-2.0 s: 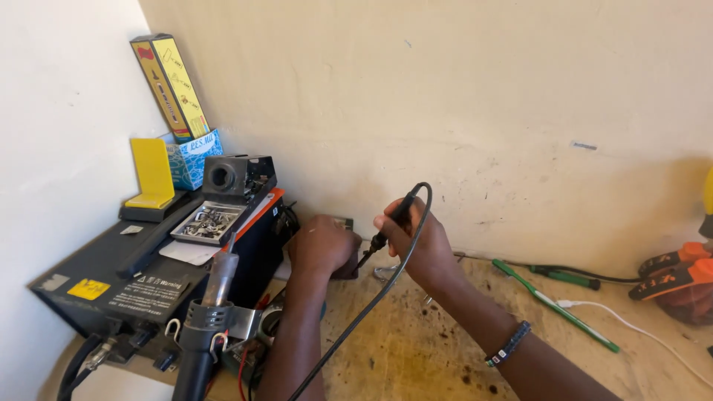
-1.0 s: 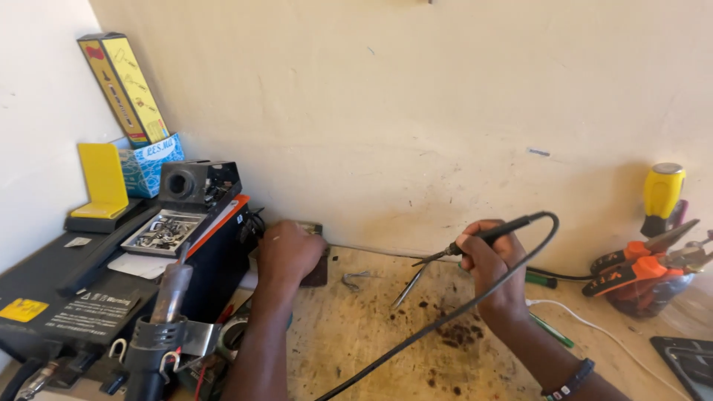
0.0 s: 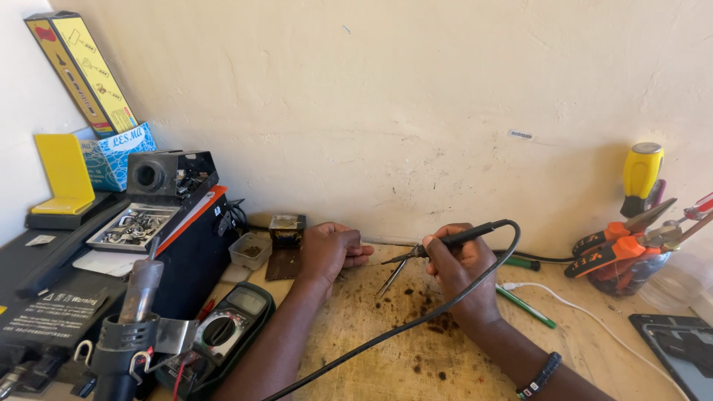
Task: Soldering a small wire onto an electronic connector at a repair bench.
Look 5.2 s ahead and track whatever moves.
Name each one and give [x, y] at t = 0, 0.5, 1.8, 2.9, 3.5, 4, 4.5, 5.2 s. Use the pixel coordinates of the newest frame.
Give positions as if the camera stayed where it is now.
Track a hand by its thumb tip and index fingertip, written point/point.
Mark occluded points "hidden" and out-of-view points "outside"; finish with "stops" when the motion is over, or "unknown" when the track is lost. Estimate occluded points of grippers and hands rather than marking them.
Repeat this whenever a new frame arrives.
black corded soldering iron: [439, 243] [440, 244] [469, 220] [433, 238] [427, 242] [426, 243] [423, 248] [443, 240]
small blue-tipped connector: [361, 242] [361, 243] [363, 232] [366, 236] [366, 237] [366, 238] [367, 237] [352, 228]
right hand: [429, 238]/[432, 242] [430, 240]/[432, 242] [479, 208]/[478, 215] [416, 242]/[420, 232] [412, 243]/[413, 235] [410, 245]/[412, 235] [406, 249]/[407, 240] [428, 236]/[432, 238]

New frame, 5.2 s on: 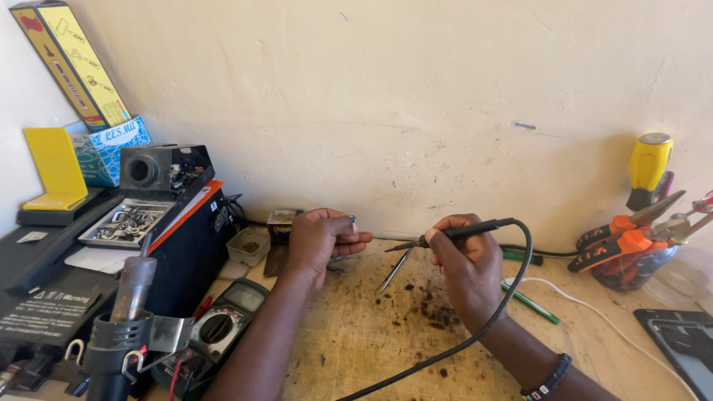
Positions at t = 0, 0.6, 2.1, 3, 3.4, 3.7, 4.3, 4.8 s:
black corded soldering iron: [446, 235] [440, 235] [454, 225] [445, 224] [428, 238] [425, 241] stops
small blue-tipped connector: [353, 223] hidden [358, 231] stops
left hand: [354, 229]/[355, 227] [352, 239]/[355, 238] [354, 237]/[357, 234] [362, 236]/[364, 234] [361, 238]/[359, 241] stops
right hand: [431, 231]/[434, 233] [430, 228]/[428, 231] [453, 215]/[450, 222] [439, 221]/[439, 220] [411, 241]/[414, 230] [407, 243]/[410, 232] stops

